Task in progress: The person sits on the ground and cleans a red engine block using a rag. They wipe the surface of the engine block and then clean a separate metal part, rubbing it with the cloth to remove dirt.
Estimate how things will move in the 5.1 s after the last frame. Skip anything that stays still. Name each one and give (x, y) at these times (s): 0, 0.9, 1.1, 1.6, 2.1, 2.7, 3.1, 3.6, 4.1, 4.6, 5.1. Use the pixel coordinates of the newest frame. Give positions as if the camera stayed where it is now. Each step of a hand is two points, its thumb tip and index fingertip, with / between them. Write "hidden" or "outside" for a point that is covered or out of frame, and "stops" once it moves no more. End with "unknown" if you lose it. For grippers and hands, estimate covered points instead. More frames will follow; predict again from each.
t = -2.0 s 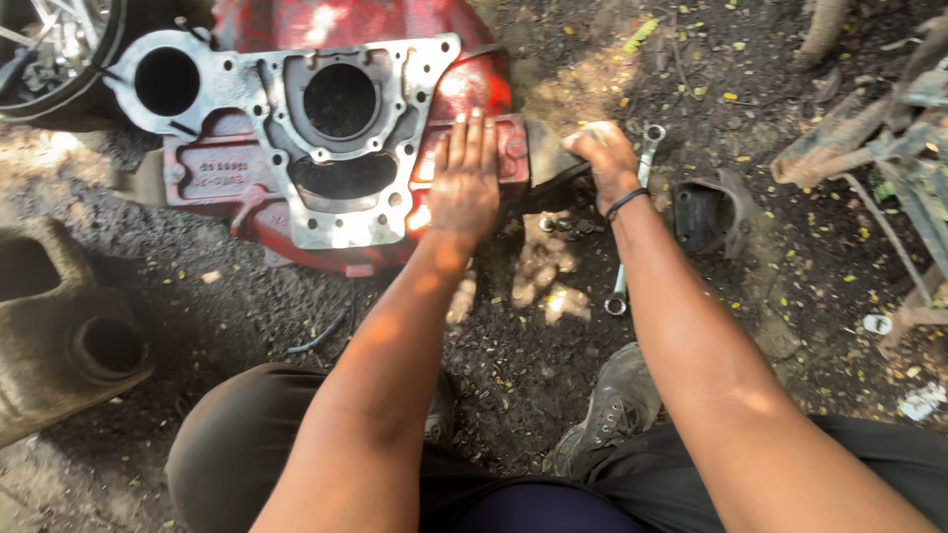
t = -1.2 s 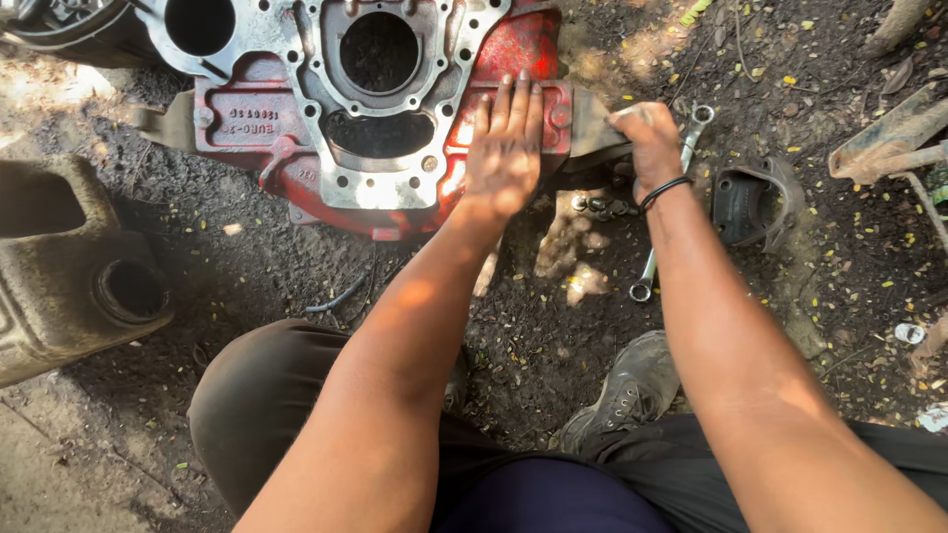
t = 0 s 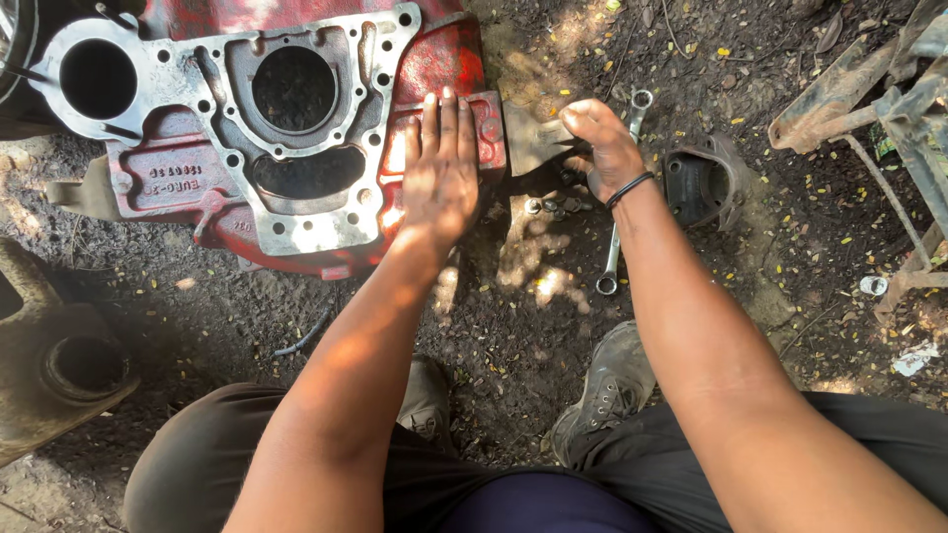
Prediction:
left hand: (462, 156)/(459, 101) (466, 153)/(462, 97) (470, 152)/(463, 98) (470, 156)/(465, 99) (472, 152)/(468, 101) (472, 152)/(467, 100) (471, 153)/(466, 101) (476, 150)/(467, 100) (471, 157)/(466, 99) (520, 189)/(498, 78) (515, 182)/(507, 88)

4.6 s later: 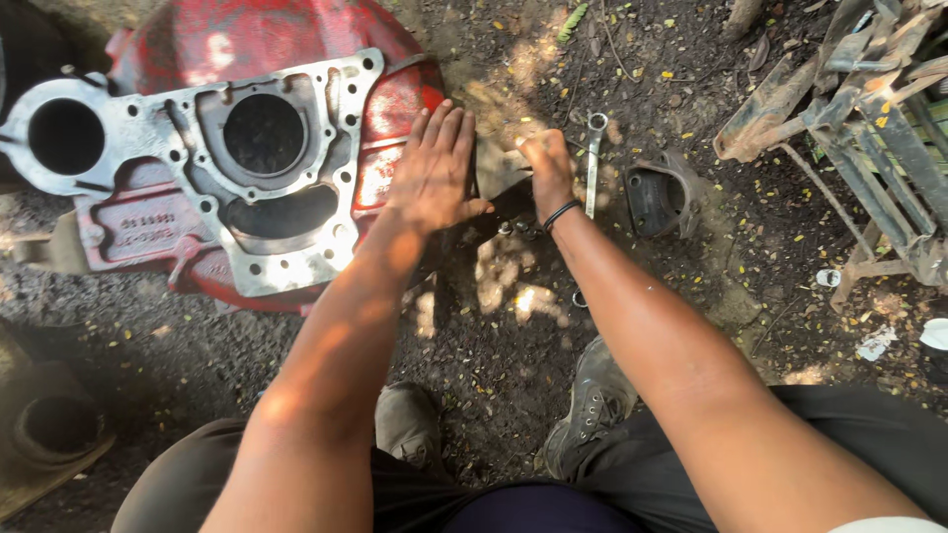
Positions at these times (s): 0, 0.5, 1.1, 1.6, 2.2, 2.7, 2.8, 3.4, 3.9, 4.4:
right hand: (525, 140)/(531, 143) (527, 141)/(531, 134) (522, 135)/(527, 138) (522, 134)/(530, 142) (516, 132)/(525, 144) (516, 131)/(523, 141) (514, 131)/(521, 143) (517, 127)/(524, 139) (519, 225)/(535, 209) (518, 186)/(522, 185)

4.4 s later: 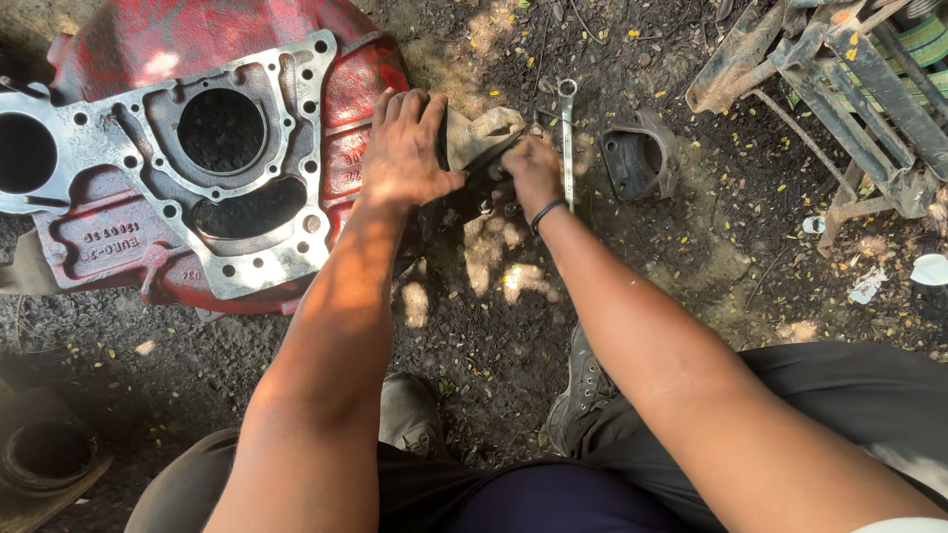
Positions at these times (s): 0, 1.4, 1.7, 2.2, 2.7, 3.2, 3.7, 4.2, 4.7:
left hand: (461, 178)/(437, 92) (459, 178)/(440, 93) (457, 180)/(438, 91) (457, 176)/(439, 89) (458, 178)/(437, 89) (458, 177)/(438, 86) (458, 176)/(441, 87) (481, 130)/(441, 85) (504, 144)/(466, 110)
right hand: (498, 163)/(502, 161) (479, 158)/(472, 148) (482, 152)/(479, 149) (475, 156)/(469, 147) (475, 159)/(473, 144) (477, 154)/(476, 154) (476, 158)/(475, 154) (477, 157)/(479, 154) (477, 167)/(473, 157)

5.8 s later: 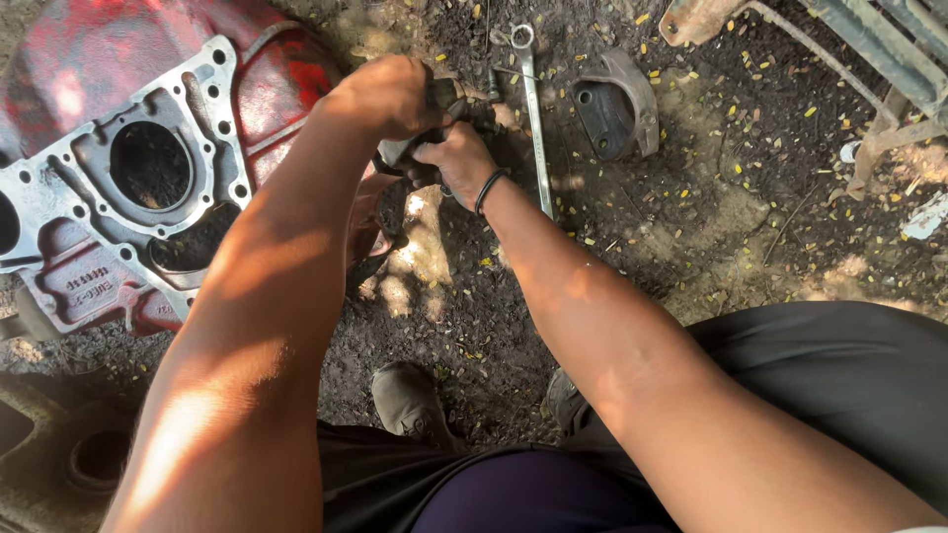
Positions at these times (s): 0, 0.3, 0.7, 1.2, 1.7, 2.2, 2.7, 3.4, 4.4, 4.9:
grey-brown metal mounting bracket: (416, 135) (416, 133) (415, 129) (408, 134) (410, 134) (408, 128) (412, 128) (422, 123) (410, 120) (380, 119)
left hand: (446, 121)/(422, 105) (443, 120)/(410, 108) (438, 117)/(412, 104) (452, 119)/(412, 109) (452, 121)/(412, 109) (448, 117)/(412, 103) (446, 122)/(408, 104) (451, 122)/(408, 110) (406, 144)/(372, 82) (428, 154)/(404, 147)
right hand: (415, 149)/(410, 139) (414, 150)/(412, 147) (412, 150)/(406, 149) (410, 152)/(407, 149) (407, 151)/(403, 150) (406, 146)/(406, 152) (408, 152)/(401, 151) (408, 148)/(413, 160) (473, 131)/(473, 134) (395, 69)/(386, 50)

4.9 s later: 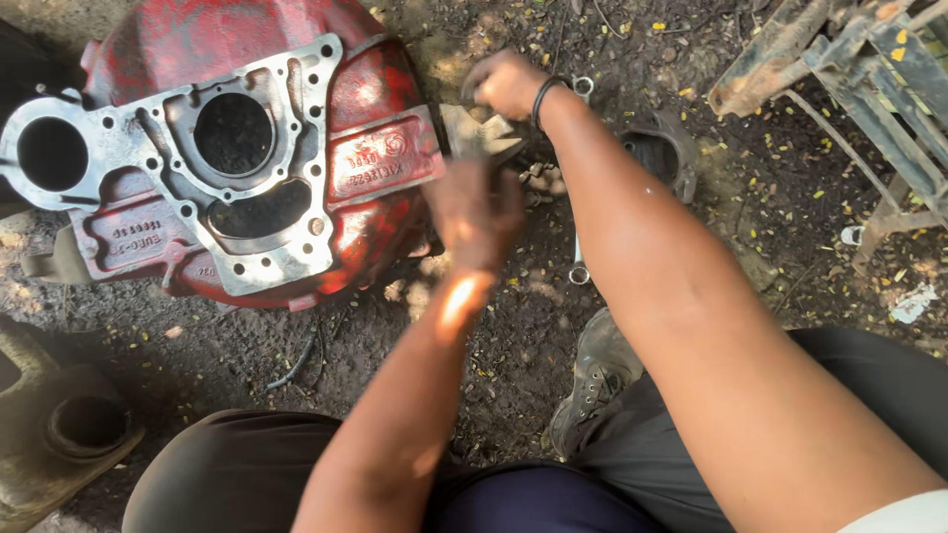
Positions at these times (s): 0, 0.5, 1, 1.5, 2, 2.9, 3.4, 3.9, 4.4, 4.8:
left hand: (508, 175)/(489, 165) (489, 143)/(512, 144) (475, 136)/(502, 132) (478, 138)/(497, 137) (479, 139)/(500, 136) stops
right hand: (477, 102)/(470, 85) (467, 123)/(454, 113) (460, 117)/(455, 107) (455, 116)/(457, 110) (467, 126)/(460, 113) (458, 115)/(480, 121) (463, 126)/(463, 118) (461, 114)/(480, 121) (466, 125)/(460, 113) (457, 120)/(455, 112)

